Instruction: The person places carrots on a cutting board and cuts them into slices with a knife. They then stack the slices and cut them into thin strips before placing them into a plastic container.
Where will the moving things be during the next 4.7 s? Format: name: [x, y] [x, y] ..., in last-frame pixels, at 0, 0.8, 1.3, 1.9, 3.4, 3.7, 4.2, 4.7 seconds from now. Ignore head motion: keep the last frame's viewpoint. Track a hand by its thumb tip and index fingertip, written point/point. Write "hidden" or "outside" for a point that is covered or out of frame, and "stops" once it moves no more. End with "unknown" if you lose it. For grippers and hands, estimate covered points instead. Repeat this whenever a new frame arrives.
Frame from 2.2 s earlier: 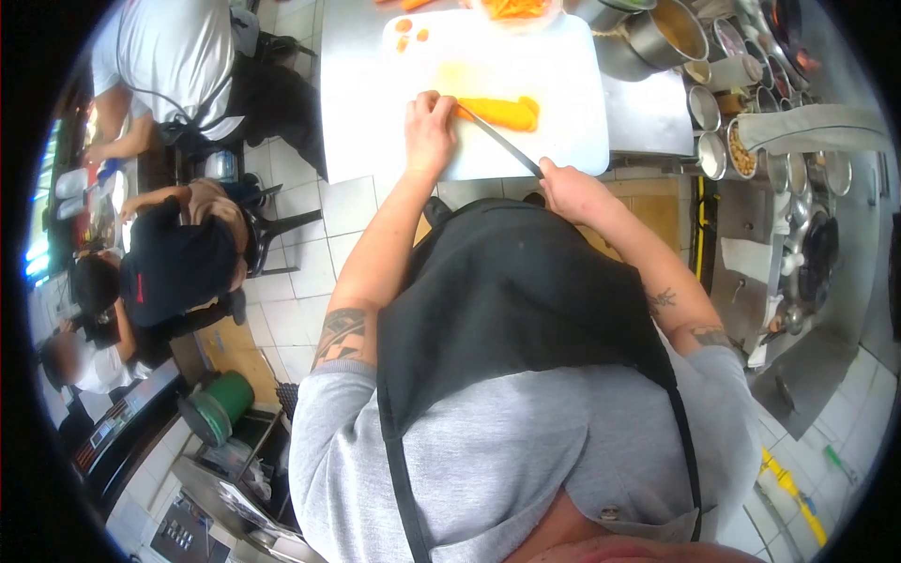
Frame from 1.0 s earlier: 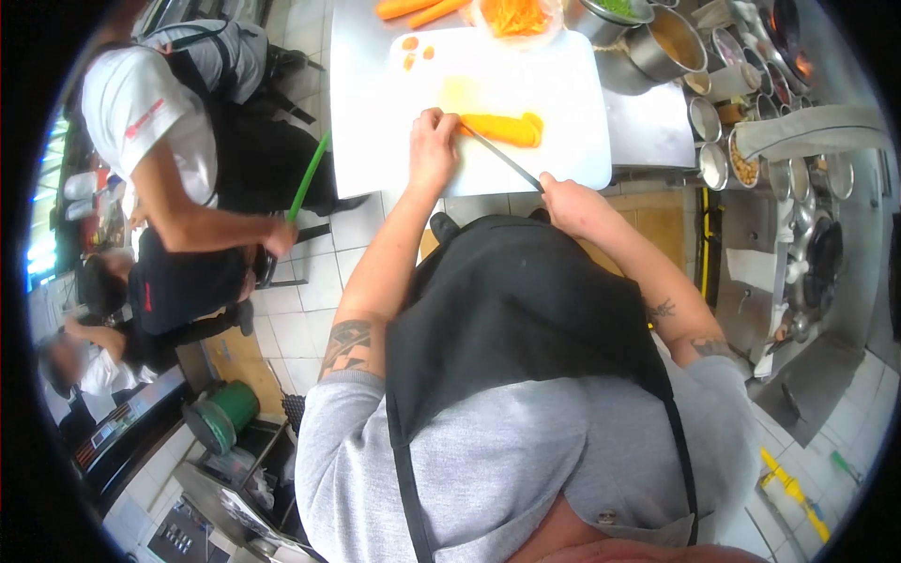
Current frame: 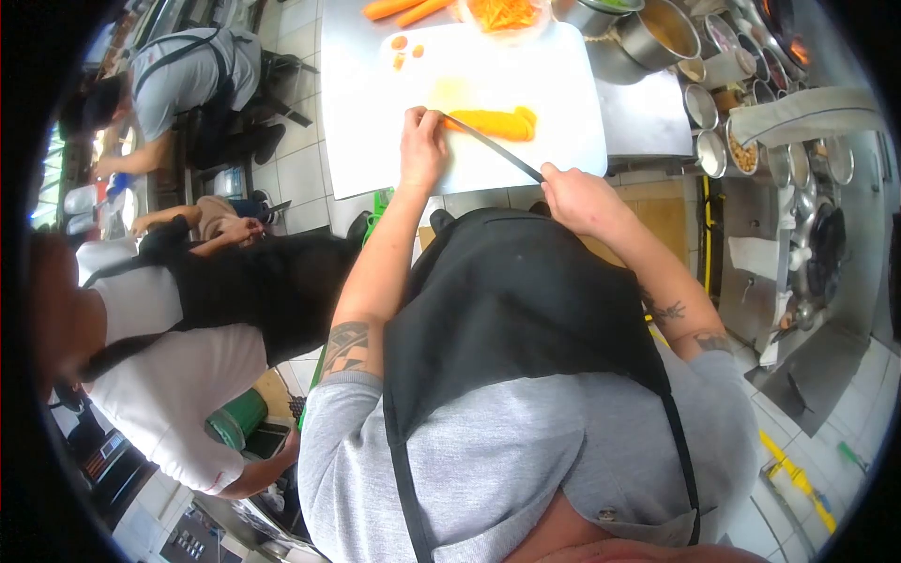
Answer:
right hand: [547, 185]/[555, 184] [543, 184]/[548, 182] [542, 182]/[550, 179] [537, 188]/[541, 184] stops

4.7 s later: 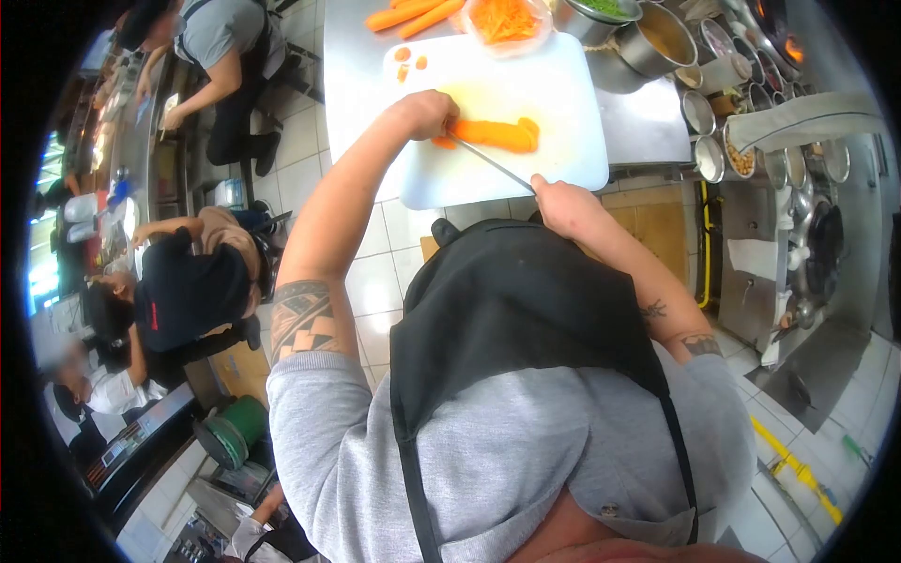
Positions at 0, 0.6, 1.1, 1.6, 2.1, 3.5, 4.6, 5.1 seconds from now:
yellow-handled chef's knife: [510, 173] [509, 175] [507, 173] [507, 173] [509, 175] [519, 184] [523, 203] [510, 198]
carrot end piece: [443, 142] [444, 141] [442, 141] [441, 137] [444, 138] [455, 162] hidden hidden
left hand: [441, 135]/[444, 128] [435, 129]/[447, 122] [430, 148]/[425, 139] [437, 140]/[437, 134] [436, 141]/[439, 134] [448, 183]/[443, 161] unknown
right hand: [551, 200]/[546, 193] [545, 199]/[545, 194] [538, 199]/[542, 193] [538, 197]/[541, 192] [545, 201]/[547, 195] [556, 202]/[542, 177] [540, 212]/[526, 183] [522, 205]/[509, 176]

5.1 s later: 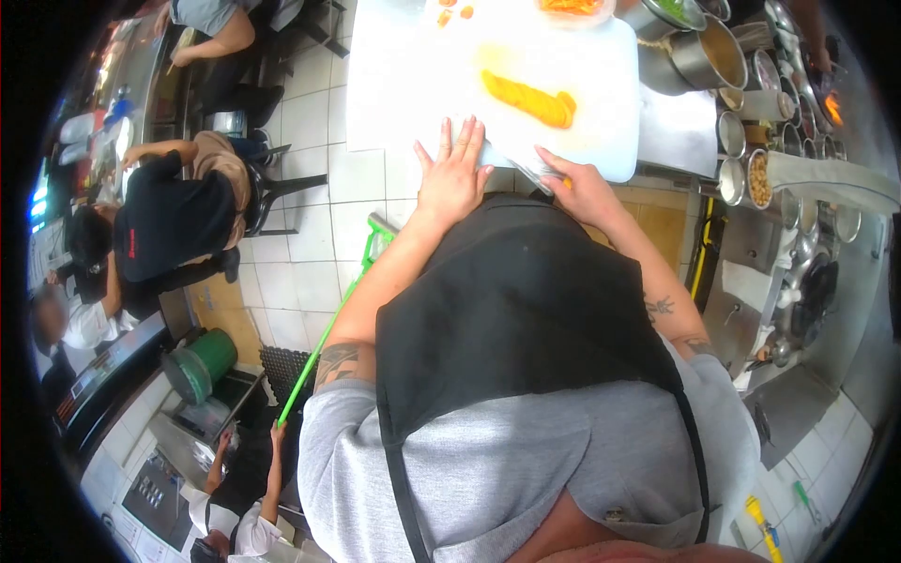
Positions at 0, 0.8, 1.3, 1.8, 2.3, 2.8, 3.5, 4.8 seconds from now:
yellow-handled chef's knife: [534, 170] [530, 145] [531, 149] [526, 143] [527, 143] [524, 148] [520, 149] [539, 137]
left hand: [488, 168]/[477, 123] [477, 145]/[481, 133] [481, 134]/[481, 128] [485, 126]/[482, 122] [480, 123]/[481, 118] [475, 125]/[481, 116] [472, 126]/[478, 116] [449, 88]/[467, 80]
right hand: [545, 180]/[537, 148] [562, 171]/[551, 147] [556, 175]/[550, 158] [549, 169]/[548, 158] [560, 174]/[556, 163] [551, 177]/[549, 168] [547, 180]/[546, 171] [556, 172]/[572, 158]

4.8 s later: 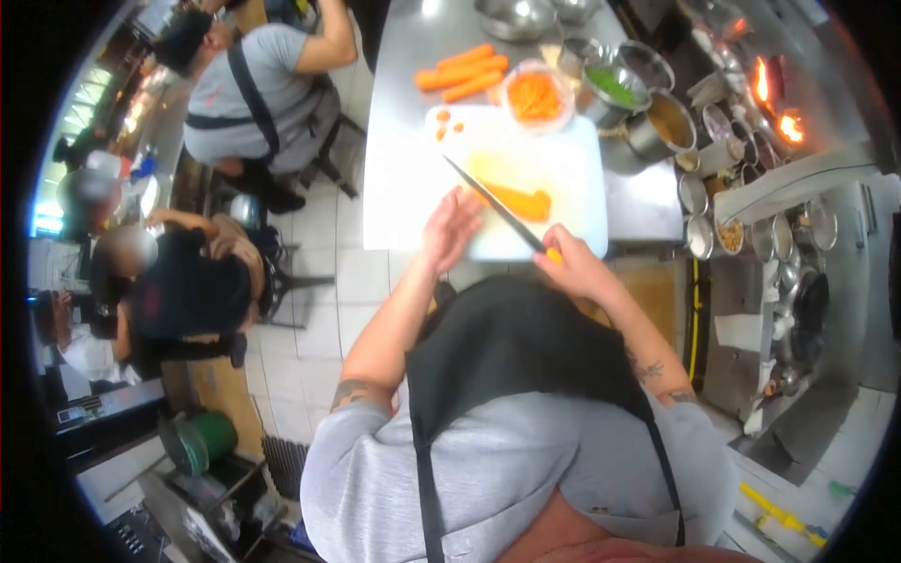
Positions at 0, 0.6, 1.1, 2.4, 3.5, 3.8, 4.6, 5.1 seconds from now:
yellow-handled chef's knife: [521, 229] [558, 205] [600, 201] [625, 251] [585, 245] [580, 245] [586, 244] [584, 236]
carrot end piece: [469, 214] [510, 169] [527, 158] [528, 82] hidden hidden hidden hidden
left hand: [449, 194]/[462, 187] [511, 150]/[516, 142] [533, 140]/[536, 148] [528, 83]/[531, 75] [535, 214]/[532, 177] [539, 212]/[531, 176] [544, 214]/[548, 185] [520, 206]/[515, 168]
right hand: [537, 256]/[549, 243] [566, 219]/[567, 219] [600, 218]/[597, 217] [620, 266]/[622, 270] [587, 270]/[594, 262] [584, 272]/[592, 263] [588, 272]/[597, 262] [588, 263]/[596, 254]

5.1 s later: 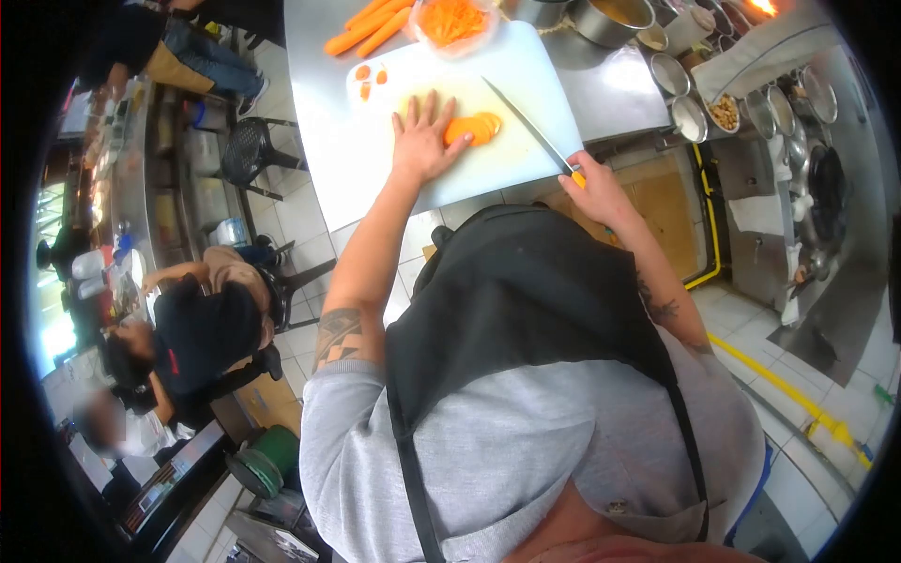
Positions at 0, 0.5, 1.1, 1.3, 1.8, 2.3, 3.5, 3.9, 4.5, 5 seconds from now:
yellow-handled chef's knife: [549, 148] [540, 157] [522, 137] [524, 142] [518, 137] [512, 135] [522, 151] stops
row of carrot slices: [452, 131] [452, 130] [449, 131] [445, 131] [443, 131] [444, 131] [445, 131] [442, 131] stops
left hand: [469, 136]/[451, 98] [471, 131]/[453, 100] [479, 133]/[484, 122] [479, 132]/[483, 120] [476, 129]/[484, 118] [478, 129]/[484, 118] [484, 131]/[491, 108] stops
right hand: [562, 177]/[570, 163] [555, 181]/[557, 165] [550, 166]/[547, 157] [549, 172]/[547, 163] [546, 166]/[543, 155] [541, 168]/[540, 157] [797, 289]/[755, 186] [767, 340]/[781, 254] [734, 307]/[753, 250] [530, 173]/[545, 154]

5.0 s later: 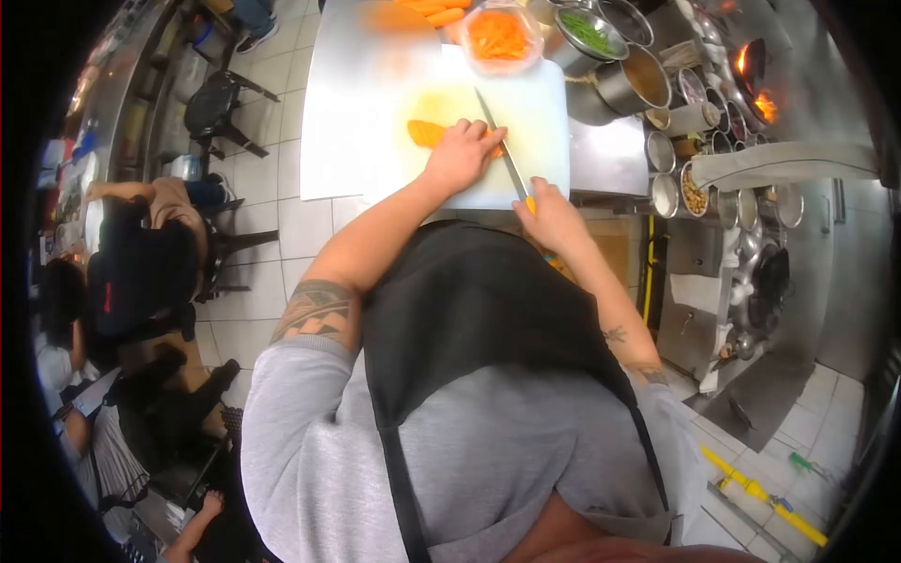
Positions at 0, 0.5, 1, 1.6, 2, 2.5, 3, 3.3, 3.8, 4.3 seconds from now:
yellow-handled chef's knife: [517, 180] [509, 165] [512, 172] [505, 160] [505, 159] [505, 169] [500, 155] [499, 161] stops
left hand: [492, 153]/[503, 130] [477, 154]/[484, 140] [481, 151]/[485, 136] [481, 151]/[486, 136] [481, 151]/[484, 136] [479, 148]/[482, 133] [474, 147]/[480, 135] stops
right hand: [521, 202]/[537, 189] [522, 197]/[527, 191] [530, 207]/[532, 199] [522, 194]/[524, 185] [519, 189]/[521, 179] [517, 202]/[520, 194] [517, 187]/[519, 178] [514, 195]/[516, 187] [517, 192]/[519, 182] [509, 196]/[512, 186]

